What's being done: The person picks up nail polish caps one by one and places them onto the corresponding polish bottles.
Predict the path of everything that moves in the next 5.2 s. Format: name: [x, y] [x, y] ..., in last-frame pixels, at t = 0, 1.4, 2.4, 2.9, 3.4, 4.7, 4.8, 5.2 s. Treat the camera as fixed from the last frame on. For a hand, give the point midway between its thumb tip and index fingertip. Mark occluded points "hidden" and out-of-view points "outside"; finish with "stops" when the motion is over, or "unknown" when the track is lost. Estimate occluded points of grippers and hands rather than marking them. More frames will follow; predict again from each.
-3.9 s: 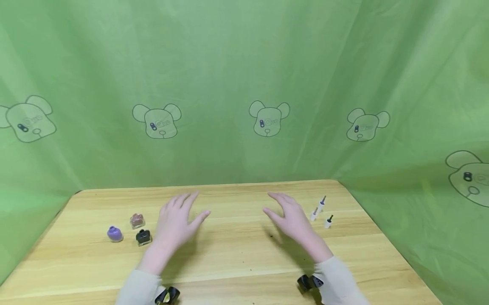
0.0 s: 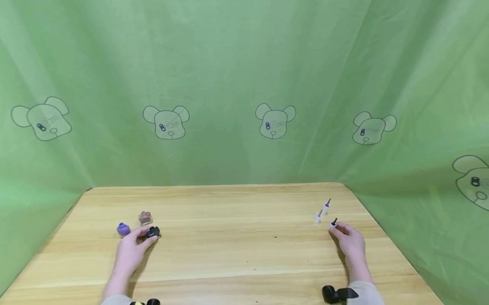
black nail polish bottle: [154, 232] [191, 229] [208, 222] [219, 215] [226, 218] [238, 226] stops
white cap with black brush: [333, 226] [317, 225] [282, 217] [269, 214] [263, 215] [257, 218] stops
left hand: [167, 231] [207, 226] [224, 219] [234, 214] [242, 217] [253, 225] stops
right hand: [343, 225] [326, 224] [292, 216] [279, 213] [273, 215] [266, 218] stops

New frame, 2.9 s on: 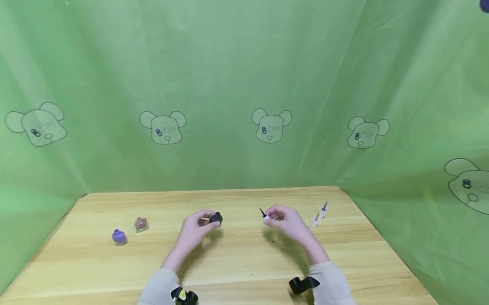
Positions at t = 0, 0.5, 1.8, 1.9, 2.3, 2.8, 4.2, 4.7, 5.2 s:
black nail polish bottle: [215, 219] [223, 223] [235, 230] [235, 230] [237, 232] [238, 234] [241, 234] stops
white cap with black brush: [266, 218] [260, 219] [254, 222] [255, 222] [253, 223] [251, 226] stops
left hand: [231, 218] [239, 221] [250, 229] [250, 230] [252, 231] [255, 233] stops
right hand: [276, 217] [270, 219] [263, 222] [263, 222] [262, 223] [259, 227] [256, 220] stops

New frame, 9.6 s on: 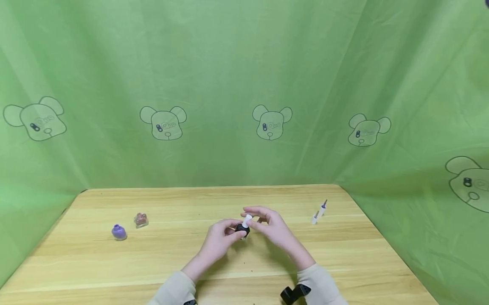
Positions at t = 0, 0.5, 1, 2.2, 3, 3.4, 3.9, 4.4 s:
black nail polish bottle: [242, 230] [243, 231] [243, 234] [244, 233] [233, 220] [218, 210] [205, 204] [197, 199]
white cap with black brush: [247, 220] [248, 222] [249, 222] [248, 222] [236, 211] [221, 201] [206, 197] [198, 192]
left hand: [257, 227] [258, 229] [258, 233] [257, 230] [247, 217] [232, 207] [219, 202] [210, 197]
right hand: [257, 214] [257, 219] [259, 223] [256, 219] [270, 206] [293, 195] [325, 187] [351, 186]

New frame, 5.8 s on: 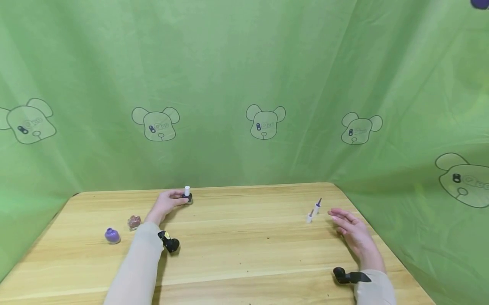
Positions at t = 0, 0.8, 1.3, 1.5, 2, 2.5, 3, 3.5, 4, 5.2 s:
white cap with pink brush: [309, 218] [309, 218] [309, 218] [310, 217] [309, 218] [310, 218] [309, 219] [302, 218] [295, 219] [286, 219]
left hand: [200, 196] [200, 197] [200, 198] [201, 196] [196, 194] [192, 196] [191, 205] [178, 209] [165, 209] [151, 218]
right hand: [342, 213] [331, 216] [322, 215] [321, 215] [319, 215] [319, 216] [318, 217] [312, 216] [305, 217] [296, 217]

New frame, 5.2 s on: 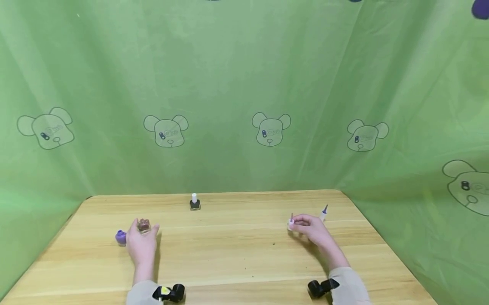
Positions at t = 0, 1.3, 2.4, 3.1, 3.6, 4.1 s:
pink nail polish bottle: [144, 226] [158, 222] [179, 220] [203, 219] [220, 222] [233, 227]
white cap with pink brush: [291, 224] [276, 227] [268, 228] [269, 226] stops
left hand: [159, 221] [171, 223] [195, 220] [217, 219] [235, 223] [247, 228]
right hand: [301, 223] [287, 226] [278, 227] [279, 226] stops

